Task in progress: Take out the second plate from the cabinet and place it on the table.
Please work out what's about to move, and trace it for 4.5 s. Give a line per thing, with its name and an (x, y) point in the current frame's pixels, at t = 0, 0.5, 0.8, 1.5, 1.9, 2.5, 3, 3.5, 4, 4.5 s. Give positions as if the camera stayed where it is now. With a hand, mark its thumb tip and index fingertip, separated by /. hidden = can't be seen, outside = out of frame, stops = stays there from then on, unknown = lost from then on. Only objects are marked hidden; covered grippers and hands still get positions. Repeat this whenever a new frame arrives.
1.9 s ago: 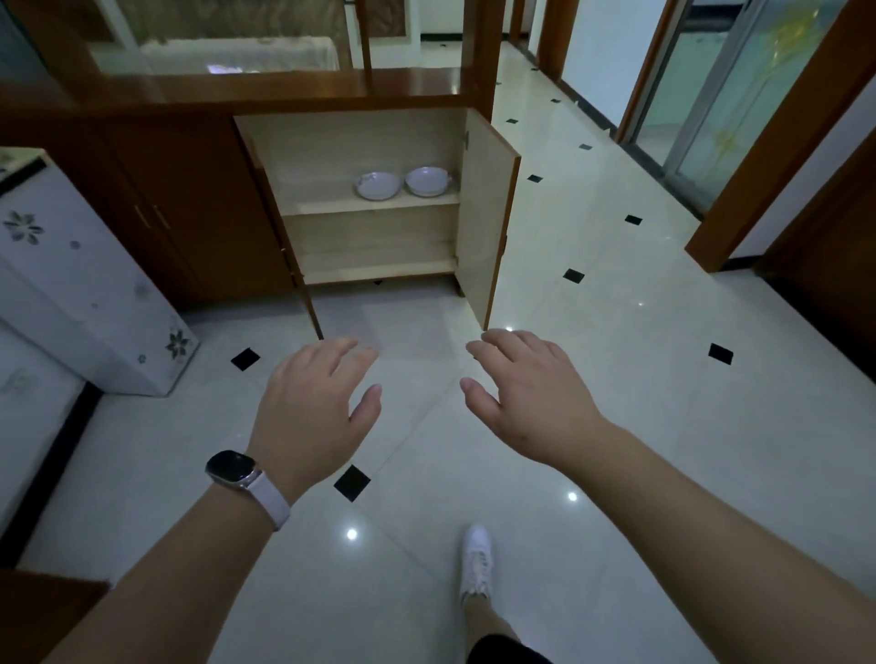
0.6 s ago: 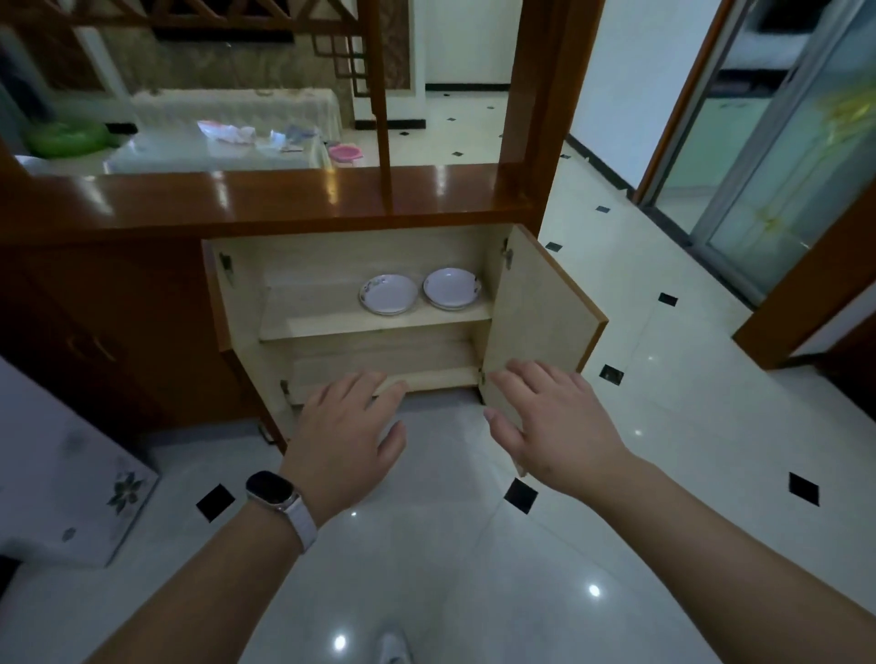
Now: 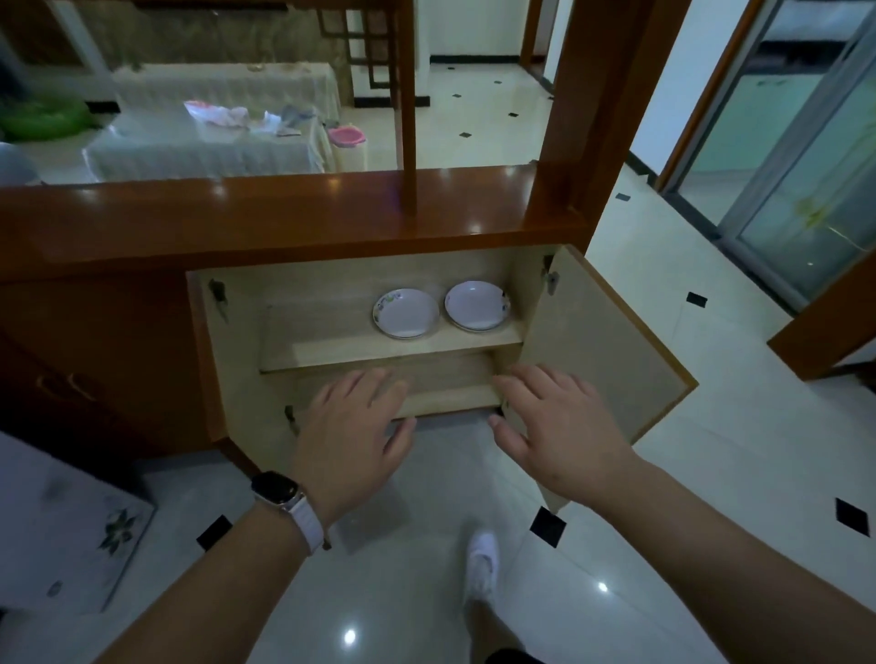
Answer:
white plate with cartoon rim: (405, 312) (405, 312) (405, 312) (405, 312) (405, 312) (407, 313) (407, 319) (432, 317) (472, 279) (507, 258)
left hand: (404, 420)/(401, 391) (415, 322)/(409, 315) (412, 307)/(405, 296) (386, 331)/(377, 324) (384, 325)/(376, 328) (380, 322)/(383, 313) (379, 336)/(376, 320) (399, 341)/(391, 317) (434, 301)/(434, 275) (464, 277)/(474, 250)
right hand: (497, 419)/(506, 396) (483, 300)/(484, 294) (469, 289)/(469, 286) (435, 313)/(440, 309) (428, 323)/(434, 326) (431, 327)/(430, 323) (437, 328)/(433, 321) (471, 331)/(464, 320) (512, 291)/(503, 281) (545, 282)/(540, 252)

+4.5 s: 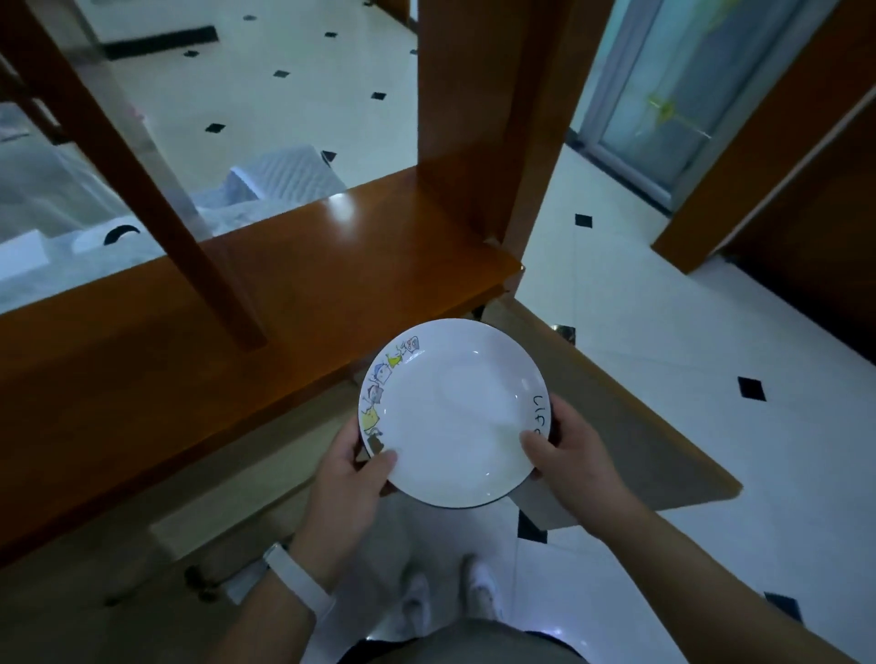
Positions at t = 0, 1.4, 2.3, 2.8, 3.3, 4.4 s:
white plate with cartoon rim: (454, 412) outside hidden hidden hidden hidden
left hand: (393, 454)/(392, 403) outside outside unknown
right hand: (524, 432)/(509, 403) outside unknown

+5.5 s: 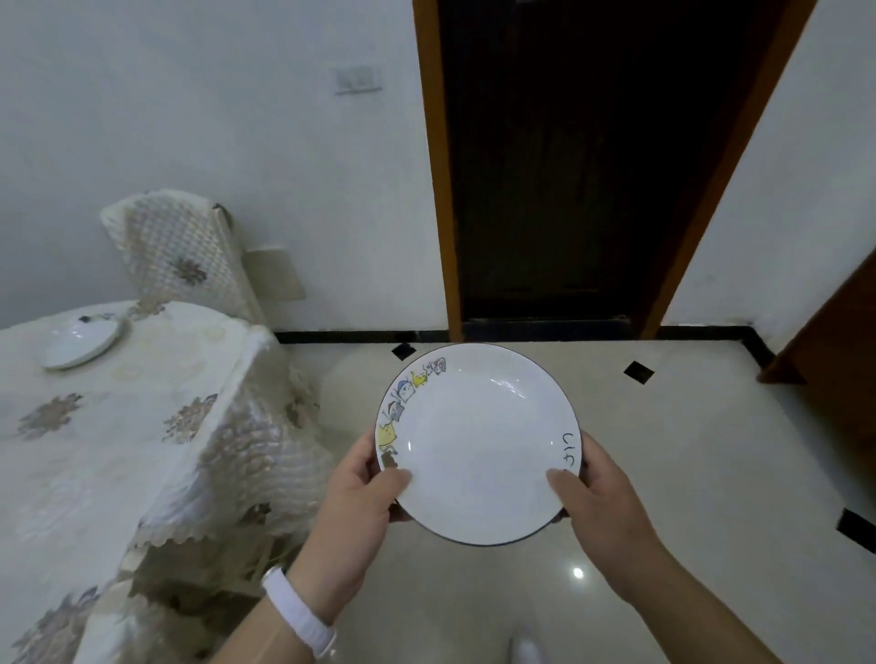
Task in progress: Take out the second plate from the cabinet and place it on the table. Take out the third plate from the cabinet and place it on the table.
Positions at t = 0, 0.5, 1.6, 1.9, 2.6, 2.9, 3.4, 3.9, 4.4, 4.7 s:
white plate with cartoon rim: (478, 444) (385, 354) (112, 352) (84, 376) (116, 417) (122, 423) (119, 419) stops
left hand: (413, 477)/(420, 426) (335, 399)/(326, 353) (86, 410)/(56, 382) (71, 424)/(36, 410) (113, 456)/(78, 441) (120, 461)/(83, 450) (111, 455)/(87, 447) (88, 429)/(69, 446) (71, 473)/(33, 489) (100, 549)/(73, 589)
right hand: (551, 474)/(529, 441) (450, 365)/(426, 337) (174, 330)/(142, 325) (142, 347)/(106, 346) (157, 391)/(143, 393) (163, 396)/(151, 397) (155, 391)/(153, 393) (105, 362)/(106, 371) (78, 404)/(67, 418) (99, 473)/(81, 489)

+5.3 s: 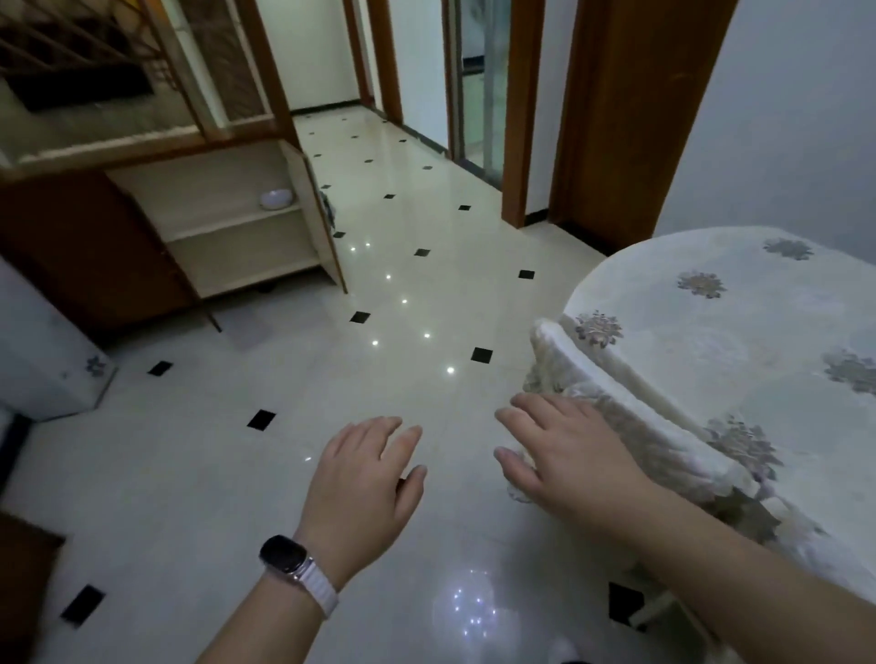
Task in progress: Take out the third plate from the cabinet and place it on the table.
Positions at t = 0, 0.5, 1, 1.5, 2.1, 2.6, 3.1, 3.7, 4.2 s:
left hand: (416, 468)/(410, 435) (316, 418)/(307, 398) (332, 280)/(322, 271) (264, 272)/(261, 268) (162, 243)/(162, 240) (143, 224)/(142, 224) (164, 186)/(164, 185) (161, 176)/(164, 176) (165, 163)/(170, 163)
right hand: (503, 449)/(509, 423) (370, 377)/(377, 366) (376, 270)/(376, 264) (313, 256)/(316, 253) (222, 227)/(231, 226) (192, 215)/(199, 216) (207, 179)/(214, 183) (196, 167)/(206, 171) (191, 157)/(202, 160)

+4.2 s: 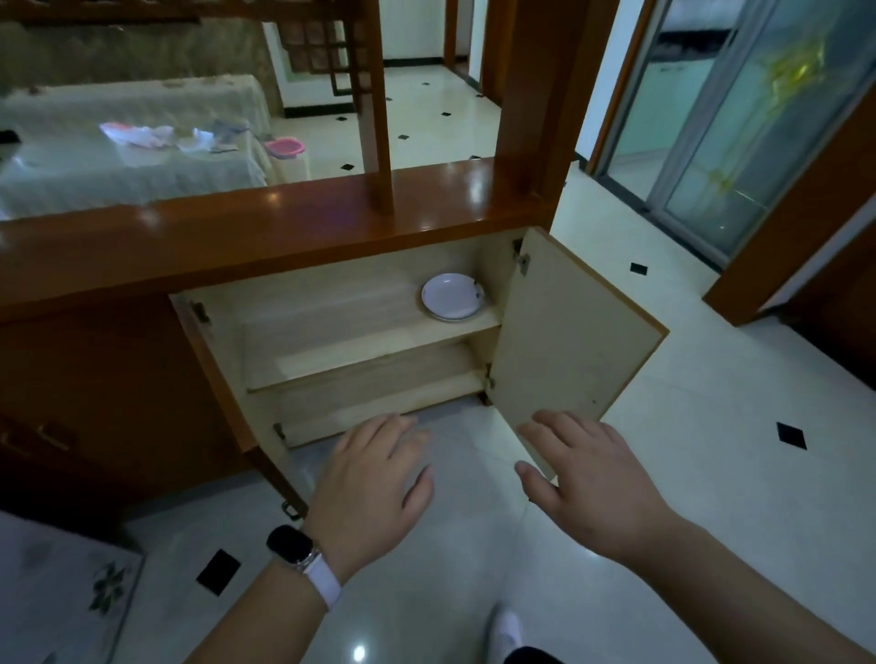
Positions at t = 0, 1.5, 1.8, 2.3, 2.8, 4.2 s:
white plate with cartoon rim: (452, 294) (452, 294) (452, 294) (452, 294) (454, 295) (477, 291)
left hand: (427, 467)/(423, 439) (445, 314)/(440, 318) (446, 313)/(437, 312) (437, 308)/(436, 306) (432, 306)/(433, 301) (449, 310)/(444, 296)
right hand: (524, 463)/(527, 437) (488, 314)/(493, 312) (477, 317)/(483, 316) (476, 309)/(488, 313) (473, 309)/(475, 306) (505, 306)/(507, 290)

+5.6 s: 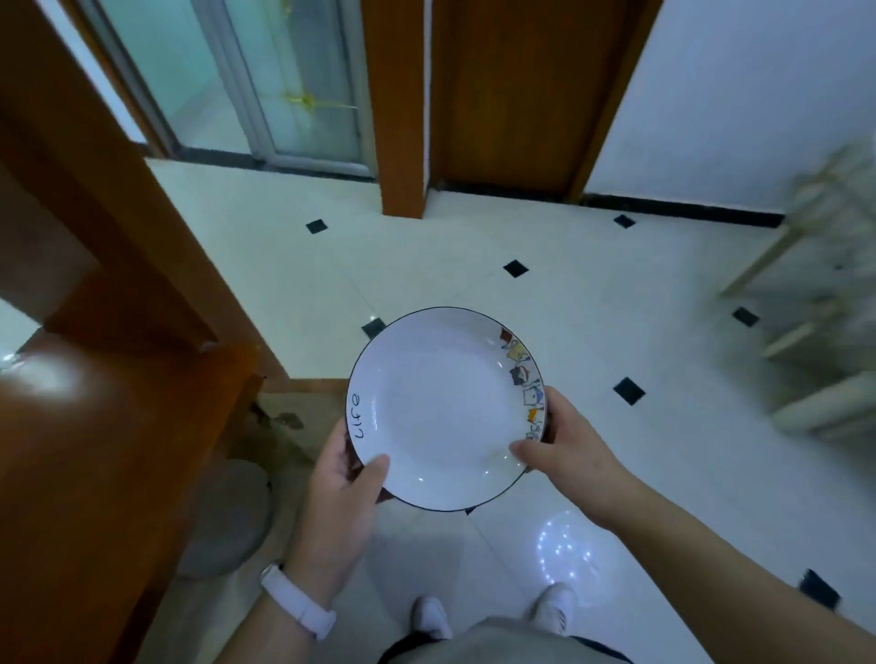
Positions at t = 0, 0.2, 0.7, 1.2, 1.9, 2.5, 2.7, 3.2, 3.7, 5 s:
white plate with cartoon rim: (446, 408) (555, 388) outside outside outside outside outside outside outside outside
left hand: (387, 460)/(387, 407) (466, 430)/(475, 379) (725, 382)/(751, 336) outside outside outside outside outside outside outside
right hand: (516, 453)/(507, 410) (598, 446)/(592, 403) (875, 430)/(862, 387) outside outside outside outside outside outside outside

